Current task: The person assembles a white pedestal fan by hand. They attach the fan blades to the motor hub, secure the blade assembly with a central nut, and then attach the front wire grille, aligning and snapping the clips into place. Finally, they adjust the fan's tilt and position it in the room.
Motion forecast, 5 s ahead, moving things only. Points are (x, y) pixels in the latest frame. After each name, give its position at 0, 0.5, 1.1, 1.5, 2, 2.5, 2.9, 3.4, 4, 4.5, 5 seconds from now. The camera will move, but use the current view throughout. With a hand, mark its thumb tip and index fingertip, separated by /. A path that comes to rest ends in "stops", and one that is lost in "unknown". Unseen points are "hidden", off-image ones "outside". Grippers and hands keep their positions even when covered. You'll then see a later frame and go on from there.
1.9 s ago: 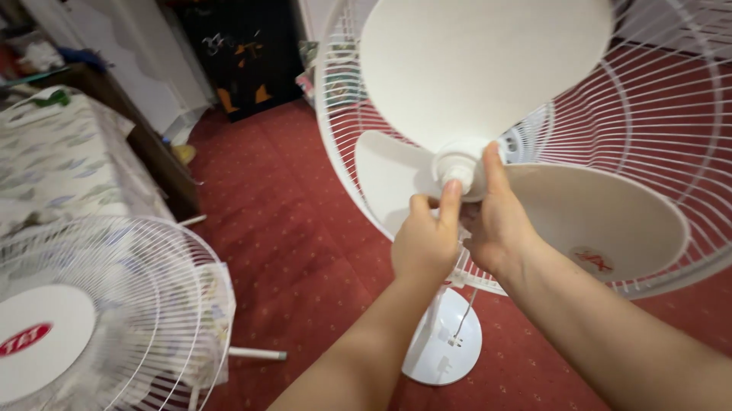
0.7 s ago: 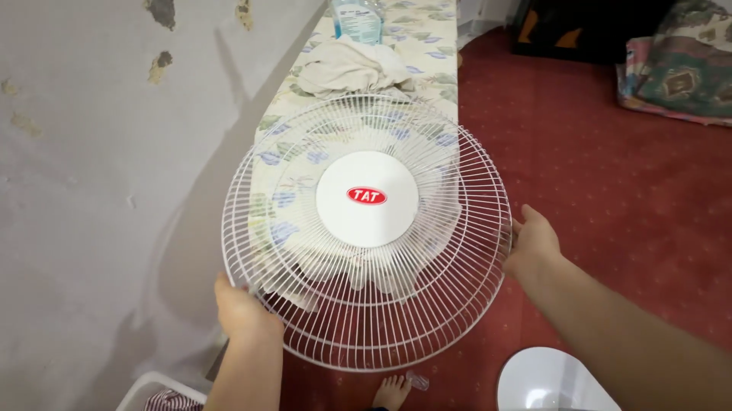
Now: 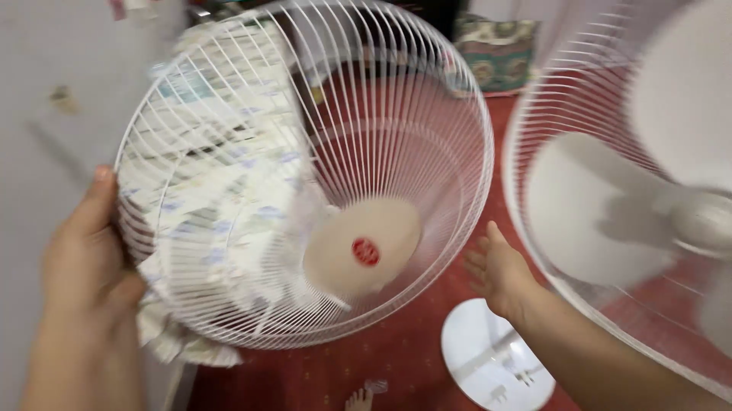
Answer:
white wire front grille with red logo: (326, 200) (456, 265) (574, 261) (584, 246) (528, 196) (535, 177) (547, 177) (578, 194) (571, 195) (479, 206) (459, 151)
left hand: (93, 178)/(136, 170) (288, 243)/(297, 215) (398, 198)/(423, 197) (409, 171)/(439, 175) (387, 137)/(425, 146) (387, 125)/(419, 137) (392, 125)/(422, 136) (401, 122)/(432, 134) (402, 108)/(434, 116) (383, 143)/(410, 141) (366, 94)/(398, 84)
right hand: (491, 223)/(474, 239) outside/(665, 274) outside outside unknown

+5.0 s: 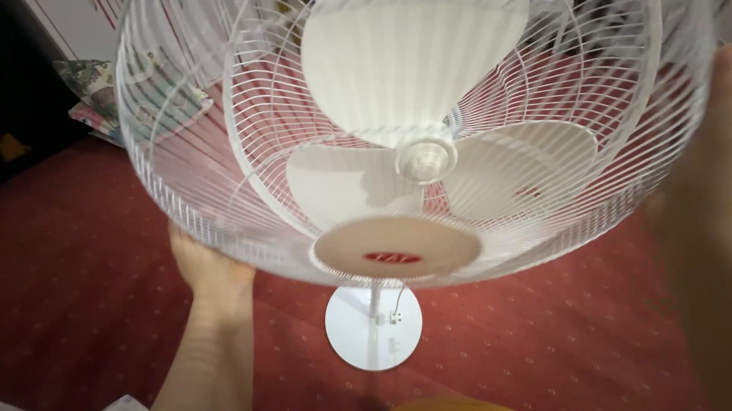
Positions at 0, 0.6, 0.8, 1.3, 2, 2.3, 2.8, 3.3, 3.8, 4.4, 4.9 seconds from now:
white wire front grille with red logo: (403, 177) (432, 147) (438, 144) (437, 144) (446, 144) (448, 143) (456, 143) stops
left hand: (179, 201)/(200, 169) (189, 164)/(217, 135) (201, 162)/(231, 135) (214, 149)/(242, 134) (212, 132)/(241, 133) (217, 127)/(243, 134) (229, 121)/(247, 152) (242, 71)/(243, 63) (227, 36)/(250, 89) (242, 32)/(249, 99) (236, 25)/(254, 80)
right hand: (676, 86)/(641, 94) outside/(695, 74) (731, 80)/(674, 97) (556, 212)/(548, 218) (551, 208)/(529, 225) (555, 209)/(527, 226) (559, 209)/(523, 223) (544, 211)/(529, 225) (575, 211)/(528, 212) (565, 210)/(533, 217) (711, 128)/outside

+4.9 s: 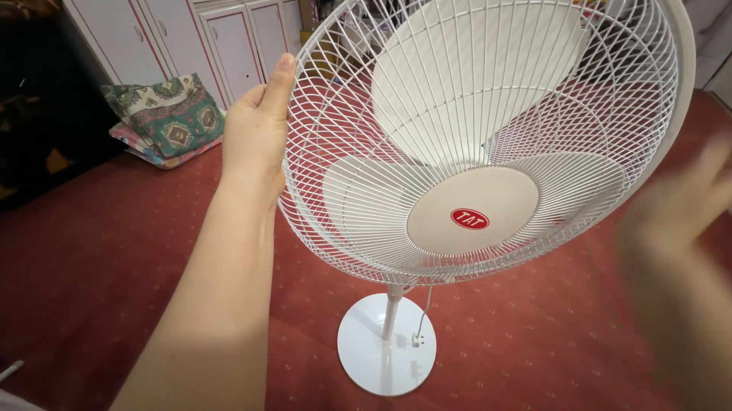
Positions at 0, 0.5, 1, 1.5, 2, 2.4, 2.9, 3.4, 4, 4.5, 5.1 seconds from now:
white wire front grille with red logo: (476, 166) (477, 169) (472, 167) (480, 173) stops
left hand: (284, 60)/(293, 106) (296, 73)/(310, 104) outside outside outside outside outside outside outside outside (502, 2)/outside

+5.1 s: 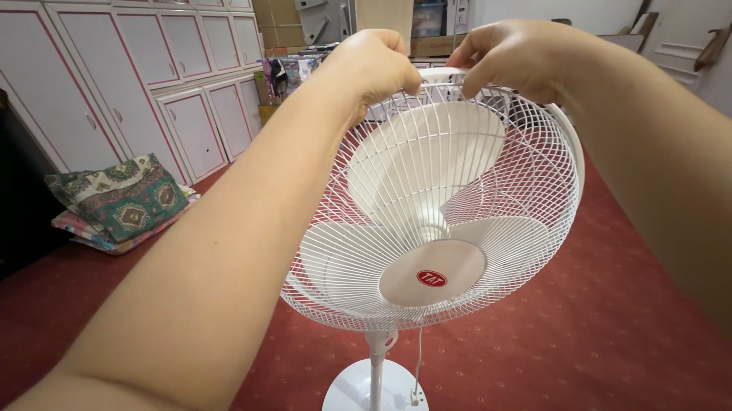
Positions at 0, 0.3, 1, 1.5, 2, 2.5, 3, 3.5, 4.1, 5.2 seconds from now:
white wire front grille with red logo: (431, 233) (431, 234) (432, 227) (431, 230) (436, 233) (433, 219) (434, 204) (428, 198) (429, 198) (411, 195)
white pedestal fan: (428, 234) (428, 234) (426, 231) (419, 232) (421, 244) (418, 233) (422, 218) (416, 216) (416, 218) (403, 215)
left hand: (416, 92)/(401, 78) (413, 94)/(408, 69) (412, 97)/(399, 74) (397, 93)/(358, 92) (255, 216)/(265, 199) (251, 225)/(277, 227) (261, 212)/(288, 205) (279, 264)/(290, 249) (283, 258)/(293, 244) (266, 254)/(276, 246)
right hand: (464, 96)/(453, 73) (462, 97)/(454, 72) (470, 88)/(456, 72) (560, 144)/(591, 116) (576, 191)/(599, 184) (546, 247)/(531, 256) (538, 239)/(512, 253) (528, 221)/(499, 235) (531, 215)/(501, 232) (528, 206)/(507, 207)

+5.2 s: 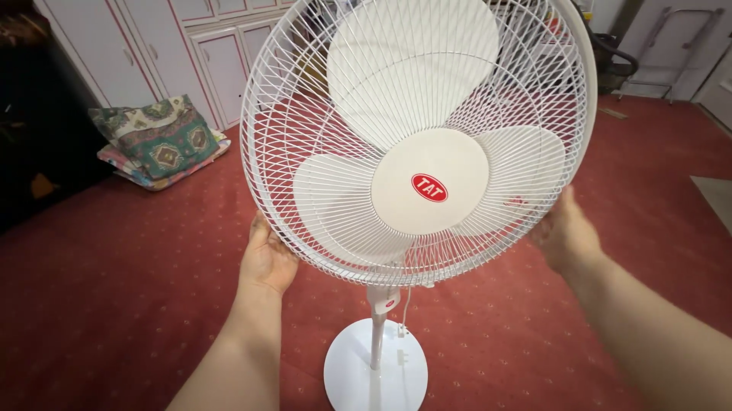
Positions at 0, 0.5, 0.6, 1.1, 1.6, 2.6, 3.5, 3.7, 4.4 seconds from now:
white wire front grille with red logo: (426, 160) (434, 165) (433, 169) (437, 168) (435, 170) (437, 173) (435, 171) (436, 169) (444, 169)
left hand: (260, 209)/(273, 202) (252, 205)/(267, 201) (255, 206)/(270, 203) (258, 204)/(271, 198) (257, 196)/(274, 202) (263, 198)/(275, 196) (273, 198)/(265, 202) (293, 195)/(268, 194) (273, 215)/(273, 197)
right hand: (567, 186)/(540, 184) (584, 176)/(584, 181) (591, 177)/(593, 184) (606, 163)/(583, 176) (600, 166)/(582, 169) (603, 177)/(589, 174) (630, 152)/(596, 155) (628, 148)/(604, 151) (628, 127)/(596, 135)

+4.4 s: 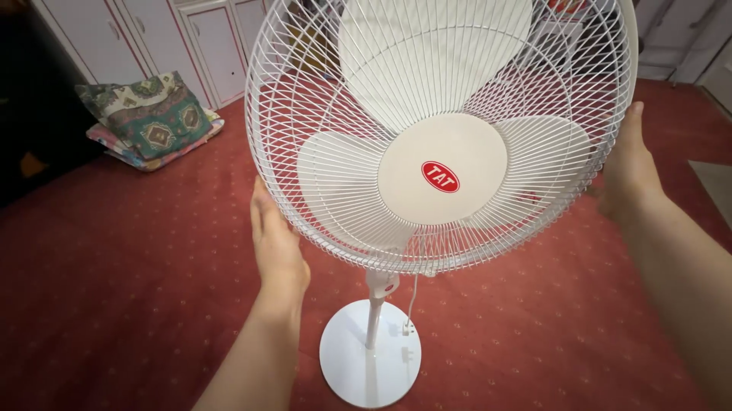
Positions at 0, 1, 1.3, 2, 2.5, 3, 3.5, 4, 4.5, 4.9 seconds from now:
white wire front grille with red logo: (441, 148) (455, 144) (454, 145) (458, 143) (454, 145) (456, 143) (461, 145) (461, 158) (455, 157) (431, 160)
left hand: (263, 194)/(264, 177) (261, 190)/(269, 177) (259, 193)/(265, 176) (260, 198)/(264, 182) (252, 175)/(277, 175) (262, 173)/(289, 178) (261, 175)/(282, 177) (240, 171)/(278, 164) (227, 176)/(266, 165) (269, 248)/(295, 236)
right hand: (636, 105)/(601, 114) (633, 104)/(602, 112) (613, 67)/(603, 72) (260, 223)/(243, 179) (270, 221)/(254, 192) (283, 219)/(271, 197) (282, 226)/(259, 191) (440, 296)/(449, 284) (490, 251)/(451, 261) (484, 257)/(450, 267)

